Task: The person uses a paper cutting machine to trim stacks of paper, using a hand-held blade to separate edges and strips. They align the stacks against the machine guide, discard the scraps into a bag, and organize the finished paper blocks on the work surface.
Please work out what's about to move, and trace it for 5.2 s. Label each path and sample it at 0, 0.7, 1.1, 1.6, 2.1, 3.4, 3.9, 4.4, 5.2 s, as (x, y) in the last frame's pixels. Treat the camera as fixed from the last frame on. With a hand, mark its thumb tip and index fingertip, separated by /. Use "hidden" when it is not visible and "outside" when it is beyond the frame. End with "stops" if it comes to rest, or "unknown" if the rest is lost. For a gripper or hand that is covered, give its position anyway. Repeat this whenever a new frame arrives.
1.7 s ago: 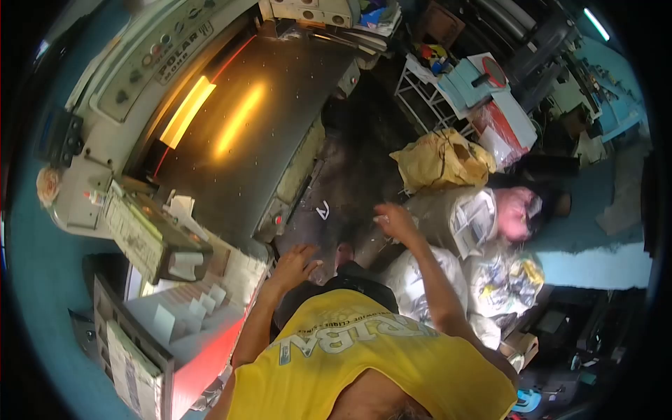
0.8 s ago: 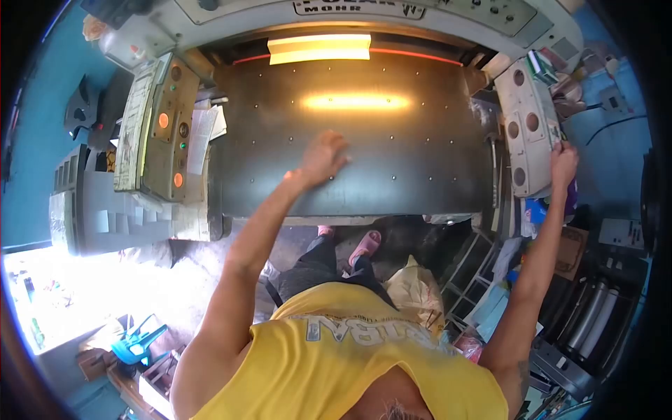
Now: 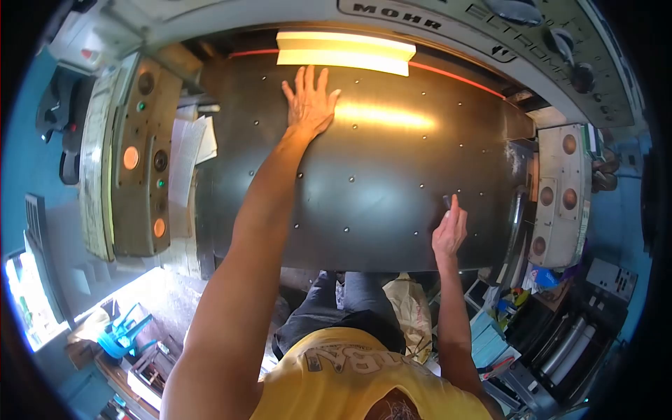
hand-held knife: (446, 203) (445, 186) (331, 54) (304, 57) (320, 49) (398, 53) (438, 60) (419, 104) (428, 180)
wide white paper offcut: (342, 61) (343, 62) (328, 60) (319, 57) (327, 59) (340, 59) (343, 62) (339, 82) (344, 119)
left hand: (337, 92)/(324, 69) (335, 90)/(319, 65) (335, 88)/(316, 64) (333, 88)/(315, 66) (333, 87)/(315, 66) (333, 87)/(315, 64) (335, 87)/(320, 62) (340, 93)/(325, 79) (349, 151)/(330, 120)
right hand: (448, 211)/(454, 197) (440, 188)/(444, 179) (341, 58)/(342, 54) (306, 54)/(326, 54) (329, 50)/(321, 39) (414, 60)/(403, 53) (452, 67)/(445, 58) (428, 119)/(428, 109) (423, 186)/(432, 178)

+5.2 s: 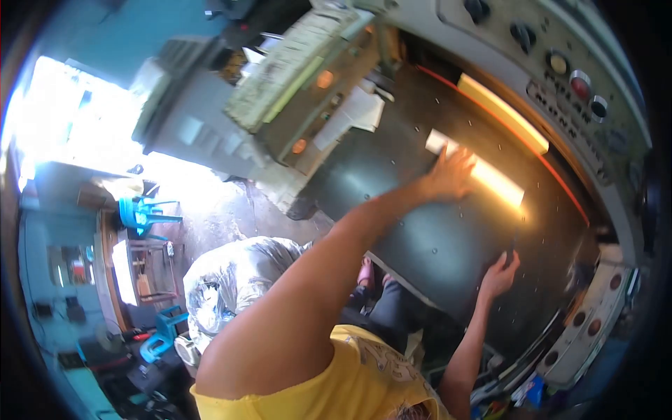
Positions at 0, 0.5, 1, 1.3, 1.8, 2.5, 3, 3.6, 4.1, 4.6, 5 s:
hand-held knife: (511, 250) (509, 245) (460, 197) (461, 196) (460, 197) (459, 197) (458, 197) (526, 347) (589, 366) hidden hidden
wide white paper offcut: (479, 169) (408, 283) (309, 109) (261, 38) (284, 58) (265, 77) hidden hidden hidden hidden hidden
left hand: (473, 193)/(471, 163) (360, 257)/(374, 250) outside (230, 19)/(234, 19) (245, 51)/(248, 52) (253, 54)/(261, 54) (259, 7)/(270, 1) (304, 72)/(312, 53) (460, 275)/(474, 264) (448, 117)/(429, 107) (465, 155)/(463, 136)
right hand: (506, 253)/(515, 251) (502, 253)/(507, 250) (457, 207)/(464, 202) (457, 204)/(466, 199) (457, 204)/(465, 201) (457, 206)/(465, 201) (457, 206)/(465, 199) (516, 355)/(527, 353) (585, 369)/(594, 365) (537, 232)/(548, 229) (508, 268)/(531, 266)

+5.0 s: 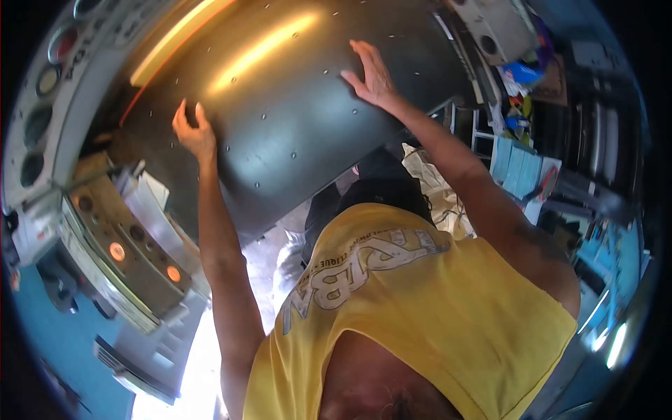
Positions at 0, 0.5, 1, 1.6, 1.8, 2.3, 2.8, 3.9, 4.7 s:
large white paper stack: (176, 38) (176, 38) (185, 30) (253, 69) (304, 111) (297, 119) (283, 110) (213, 49) (209, 33)
left hand: (198, 104)/(180, 101) (196, 106)/(183, 102) (135, 73)/(129, 82) (213, 130)/(202, 129) (263, 170)/(250, 170) (233, 146)/(221, 137) (250, 145)/(232, 142) (231, 98)/(195, 81) (219, 68)/(180, 56)
right hand: (343, 71)/(353, 41) (357, 78)/(368, 51) outside (329, 60)/(327, 49) (377, 106)/(377, 91) (359, 165)/(369, 146) (354, 146)/(366, 126) (259, 50)/(251, 47) (246, 32)/(247, 15)

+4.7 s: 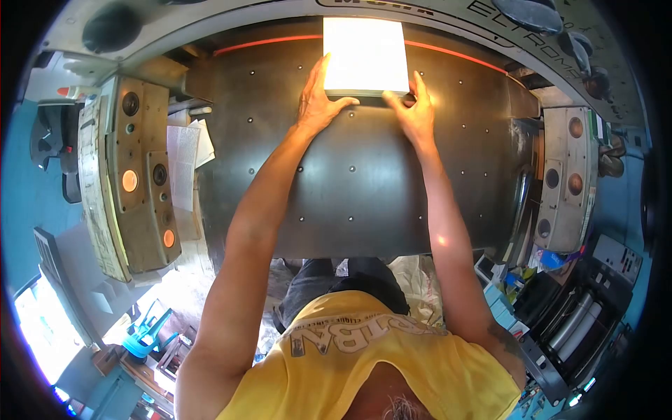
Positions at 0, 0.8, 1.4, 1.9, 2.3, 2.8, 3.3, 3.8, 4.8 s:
large white paper stack: (365, 57) (366, 55) (365, 58) (364, 56) (366, 58) (369, 56) (362, 81) (362, 87) (355, 28)
left hand: (352, 97)/(332, 55) (302, 59)/(311, 50) (295, 49)/(327, 45) (307, 48)/(329, 41) (379, 117)/(370, 114) (337, 77)/(318, 75) (287, 94)/(280, 66) (302, 122)/(285, 116) (311, 38)/(299, 40)
right hand: (397, 88)/(408, 72) (414, 67)/(424, 68) (425, 71)/(408, 59) (419, 70)/(404, 60) (413, 135)/(421, 125) (396, 82)/(409, 78) (345, 125)/(367, 124) (420, 114)/(429, 113) (405, 46)/(415, 49)

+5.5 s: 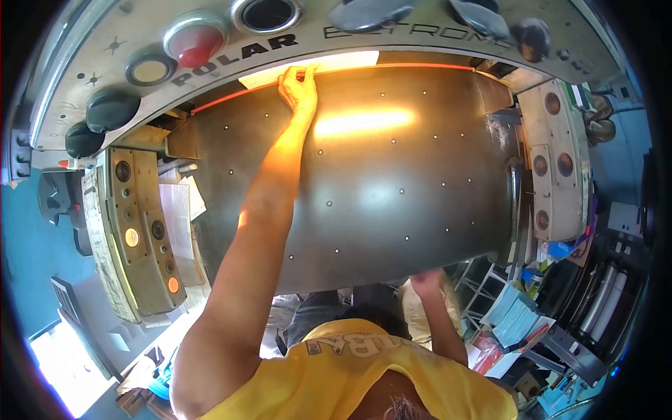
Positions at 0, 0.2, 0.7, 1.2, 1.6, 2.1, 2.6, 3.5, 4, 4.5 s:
left hand: (314, 64)/(305, 72) (315, 64)/(305, 72) (315, 65)/(305, 72) (314, 64)/(305, 73) (315, 65)/(306, 73) (313, 65)/(306, 73) (317, 67)/(306, 75) (320, 70)/(309, 72) (275, 301)/(272, 273) (264, 304)/(263, 274)
right hand: (434, 252)/(423, 250) (429, 253)/(420, 252) (422, 255)/(417, 252) (411, 256)/(414, 250) (405, 264)/(413, 257) (404, 263)/(412, 258) (408, 262)/(410, 254) (426, 288)/(439, 275) (468, 273)/(471, 250) (473, 266)/(467, 246)

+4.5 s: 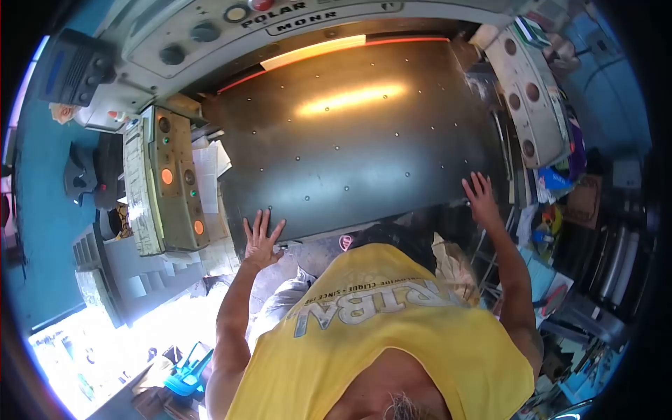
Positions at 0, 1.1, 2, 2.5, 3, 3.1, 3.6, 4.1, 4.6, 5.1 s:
hand-held knife: hidden hidden hidden hidden hidden hidden hidden hidden (569, 122) (400, 79)
bunch of thin paper trimmings: hidden (317, 68) (313, 65) (323, 99) (331, 101) stops
left hand: (282, 254)/(282, 220) (282, 255)/(283, 220) (295, 91)/(279, 71) (302, 99)/(288, 85) (312, 69)/(296, 60) (312, 68)/(297, 60) (311, 78)/(300, 68) (319, 79)/(303, 66) stops
right hand: (475, 203)/(463, 179) (476, 205)/(464, 181) (336, 74)/(342, 50) (347, 94)/(346, 72) (391, 105)/(394, 86) (428, 116)/(435, 102) (483, 168)/(494, 160) (502, 167)/(511, 159) (569, 129)/(574, 125) (411, 87)/(409, 79)

